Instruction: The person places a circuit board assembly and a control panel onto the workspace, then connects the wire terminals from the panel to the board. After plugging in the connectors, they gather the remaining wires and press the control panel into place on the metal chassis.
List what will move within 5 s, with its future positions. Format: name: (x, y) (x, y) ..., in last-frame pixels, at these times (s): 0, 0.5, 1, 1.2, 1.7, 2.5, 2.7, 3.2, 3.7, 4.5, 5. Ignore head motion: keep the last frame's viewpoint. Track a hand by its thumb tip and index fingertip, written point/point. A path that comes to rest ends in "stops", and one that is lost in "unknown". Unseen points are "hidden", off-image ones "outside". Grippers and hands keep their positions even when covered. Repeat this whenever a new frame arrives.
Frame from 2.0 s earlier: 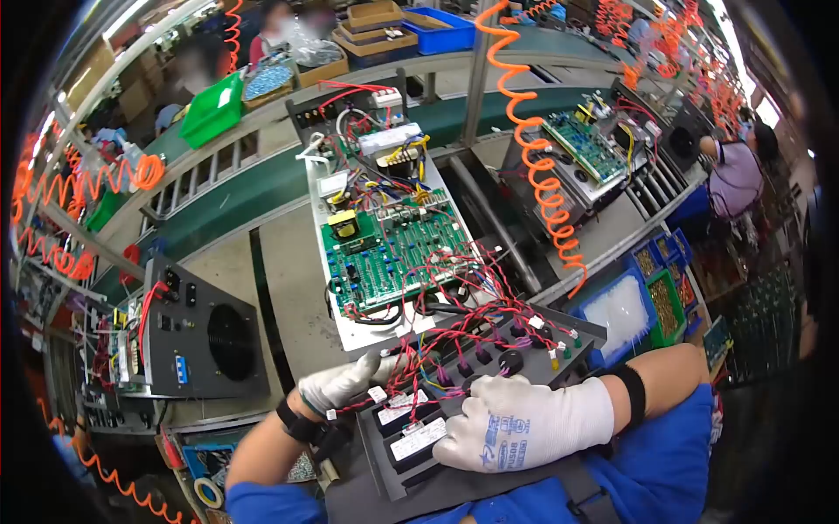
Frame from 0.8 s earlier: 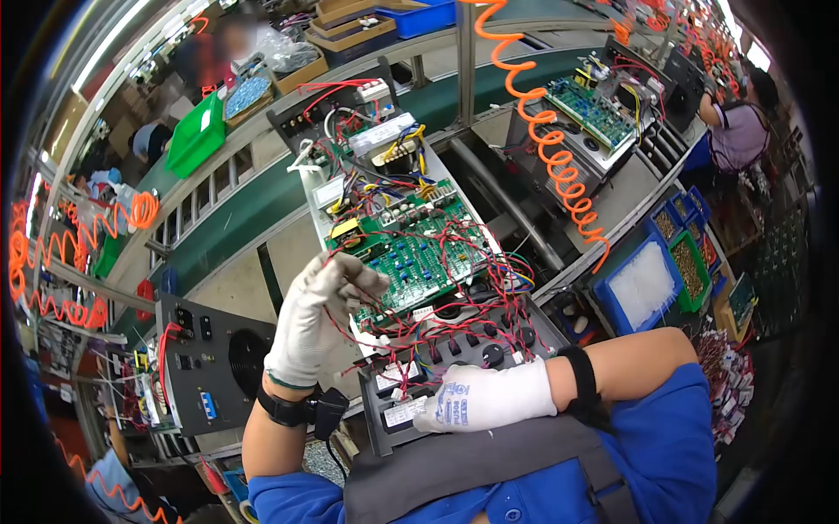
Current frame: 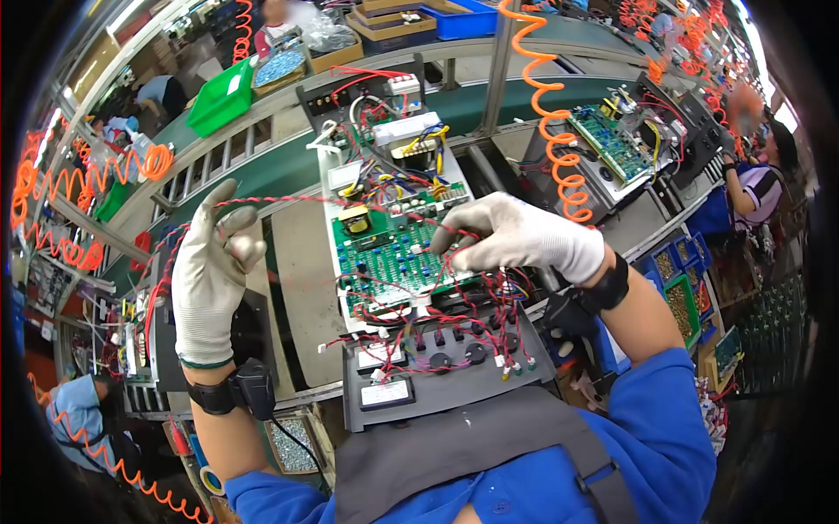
thin red and black twisted wire: (269, 272) (278, 265) (245, 306) (228, 306) (194, 271) (491, 160) (415, 290) (412, 277) (396, 288) (385, 320) (374, 326)
long red and black twisted wire: (361, 206) (561, 206) (655, 222) (640, 208) (448, 198) (494, 241) (491, 281) (483, 270) (482, 279) (490, 252) (481, 235)
left hand: (191, 206)/(222, 186) (191, 168)/(218, 165) (118, 251)/(131, 234) (74, 251)/(88, 224) (68, 169)/(86, 115) (397, 354)/(396, 324) (396, 356)/(393, 323) (396, 353)/(395, 322) (392, 353)/(393, 322) (322, 326)/(322, 311) (334, 319)/(345, 296)
right hand: (454, 261)/(444, 254) (562, 83)/(536, 98) (717, 58)/(702, 43) (670, 55)/outside (369, 40)/(312, 61) (443, 197)/(438, 200) (451, 276)/(448, 266) (447, 257)/(448, 251) (425, 269)/(423, 263) (439, 287)/(439, 279) (422, 311)/(425, 304)

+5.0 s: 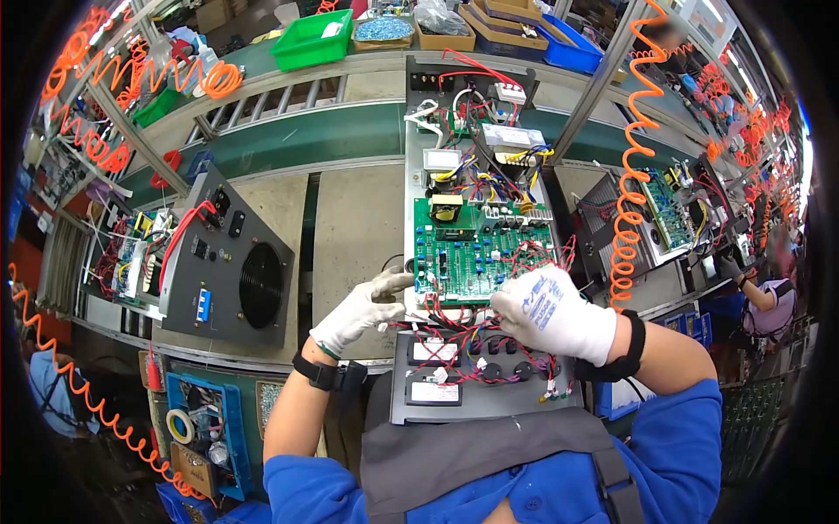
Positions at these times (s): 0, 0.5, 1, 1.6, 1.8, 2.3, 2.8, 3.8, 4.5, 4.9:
thin red and black twisted wire: (446, 321) (442, 315) (443, 318) (415, 266) (413, 258) (411, 214) (417, 198) (401, 151) (378, 161) (376, 168)
long red and black twisted wire: (564, 262) (577, 270) (577, 270) (577, 270) (577, 270) (577, 270) (577, 270) (653, 308) (661, 309) (675, 314)
left hand: (401, 302)/(410, 281) (406, 312)/(411, 280) (416, 320)/(413, 277) (407, 226)/(406, 219) (416, 221)/(412, 214) (408, 213)/(415, 178) (419, 219)/(431, 197) (413, 89)/(412, 85) (330, 86)/(329, 89) (323, 109)/(323, 107)
right hand: (506, 319)/(512, 313) (519, 323)/(522, 318) (518, 317)/(523, 313) (525, 324)/(520, 309) (509, 329)/(507, 321) (491, 321)/(502, 317) (491, 322)/(501, 317) (733, 259)/(713, 253) (771, 255)/(757, 236) (797, 288)/(803, 256)

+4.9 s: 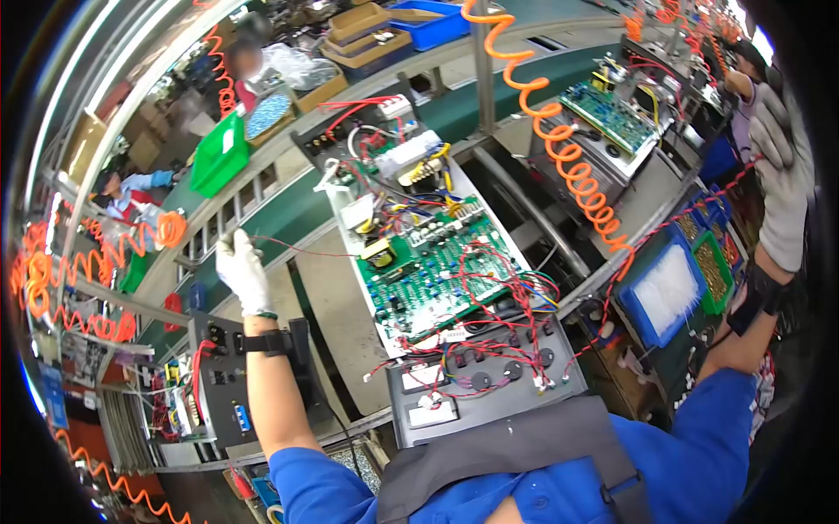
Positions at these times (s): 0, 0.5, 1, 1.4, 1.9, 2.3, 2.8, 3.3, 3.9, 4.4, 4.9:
thin red and black twisted wire: (308, 252) (317, 223) hidden hidden hidden hidden hidden hidden hidden hidden hidden
long red and black twisted wire: (662, 225) (664, 216) (632, 206) (630, 223) (595, 270) (598, 275) (593, 286) (588, 282) (554, 294) (519, 267) (523, 276)
left hand: (239, 232)/(240, 229) (292, 225)/(269, 210) (492, 377)/(496, 348) (489, 298)/(503, 280) (480, 352)/(492, 329) (495, 326)/(490, 317) (516, 318)/(525, 301) (511, 314)/(524, 299) (517, 326)/(524, 311) (491, 255)/(493, 245) (557, 342)/(580, 317)

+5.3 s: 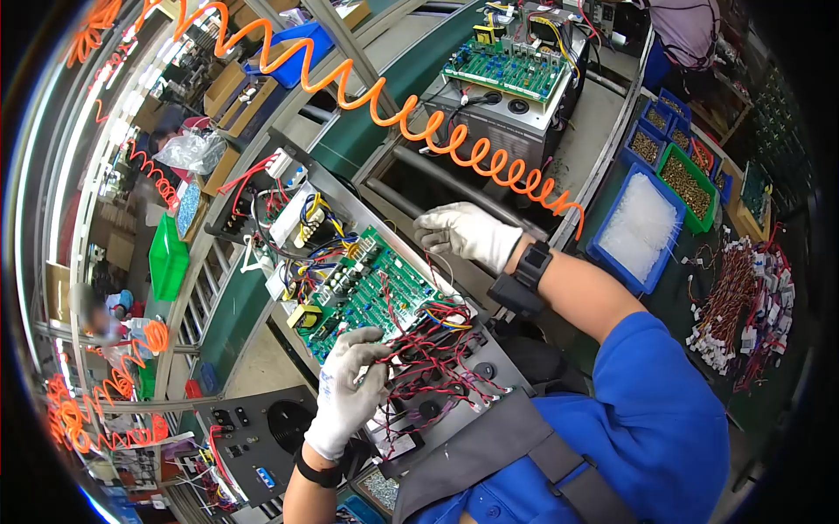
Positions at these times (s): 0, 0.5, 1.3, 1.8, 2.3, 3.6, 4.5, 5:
long red and black twisted wire: (439, 282) (435, 272) (404, 223) (427, 224) (414, 247) (395, 236) (387, 227) (388, 227)
left hand: (385, 368)/(392, 354) (395, 380)/(392, 375) (348, 278)/(352, 268) (326, 251)/(327, 246) (334, 238)/(338, 223) (321, 236)/(323, 235) (340, 238)/(345, 233) (330, 245)/(327, 239)
right hand: (424, 219)/(419, 224) (414, 227)/(408, 225) (382, 153)/(384, 158) (374, 183)/(376, 190) (383, 231)/(381, 224) (385, 230)/(381, 224) (396, 225)/(390, 224) (395, 214)/(391, 209)

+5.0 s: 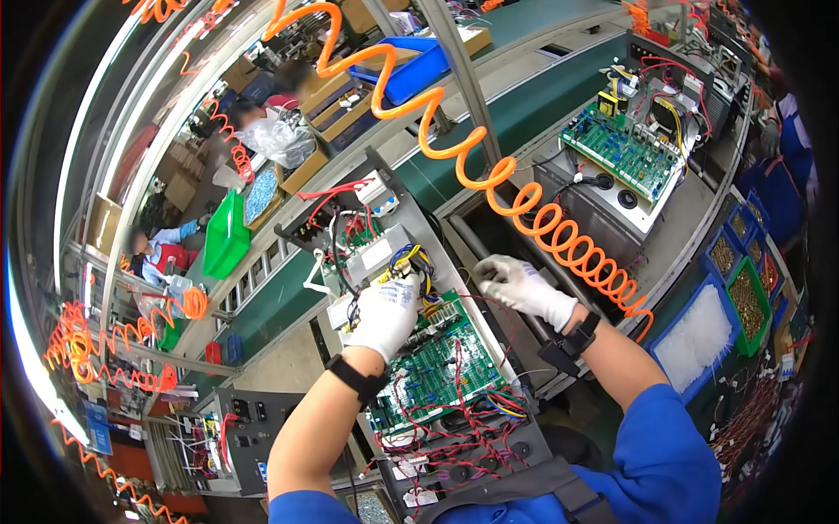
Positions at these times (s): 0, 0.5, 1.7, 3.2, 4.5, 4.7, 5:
long red and black twisted wire: (472, 297) (380, 313) (386, 293) (375, 309) (303, 292) (349, 332) (352, 319)
left hand: (408, 299)/(406, 291) (347, 307)/(345, 301) (373, 308)/(373, 306) (363, 301)/(356, 302) (273, 324)/(270, 302) (324, 362)/(344, 378) (331, 342)/(340, 342)
right hand: (483, 287)/(479, 277) (369, 307)/(365, 300) (391, 308)/(390, 298) (567, 449)/(566, 433) (313, 288)/(324, 288) (319, 242)/(326, 253) (326, 289)/(334, 286)

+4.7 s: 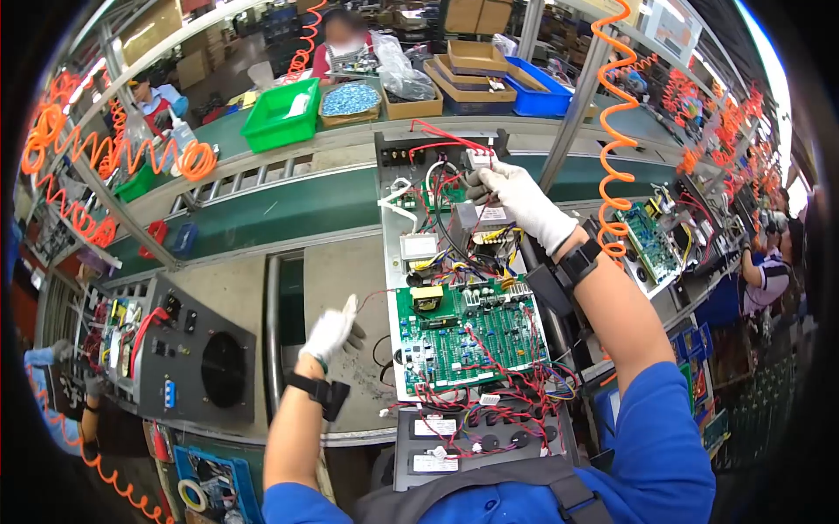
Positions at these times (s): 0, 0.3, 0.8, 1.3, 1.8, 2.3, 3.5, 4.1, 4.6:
long red and black twisted wire: (426, 269) (421, 259) (421, 271) (430, 264) (445, 251) (441, 253) (458, 201) (450, 213) (452, 212)
left hand: (353, 293)/(357, 319) (357, 276)/(363, 280) (391, 264)/(391, 271) (404, 284)/(396, 286) (429, 274)/(430, 277) (428, 274)/(429, 274) (451, 216)/(441, 210) (446, 213)/(453, 209) (444, 207)/(451, 199)
right hand: (478, 172)/(469, 184) (454, 214)/(449, 217) (443, 241)/(434, 223) (446, 232)/(442, 207) (459, 233)/(462, 243) (447, 237)/(448, 233) (469, 194)/(470, 203) (463, 225)/(464, 210) (463, 216)/(458, 214)

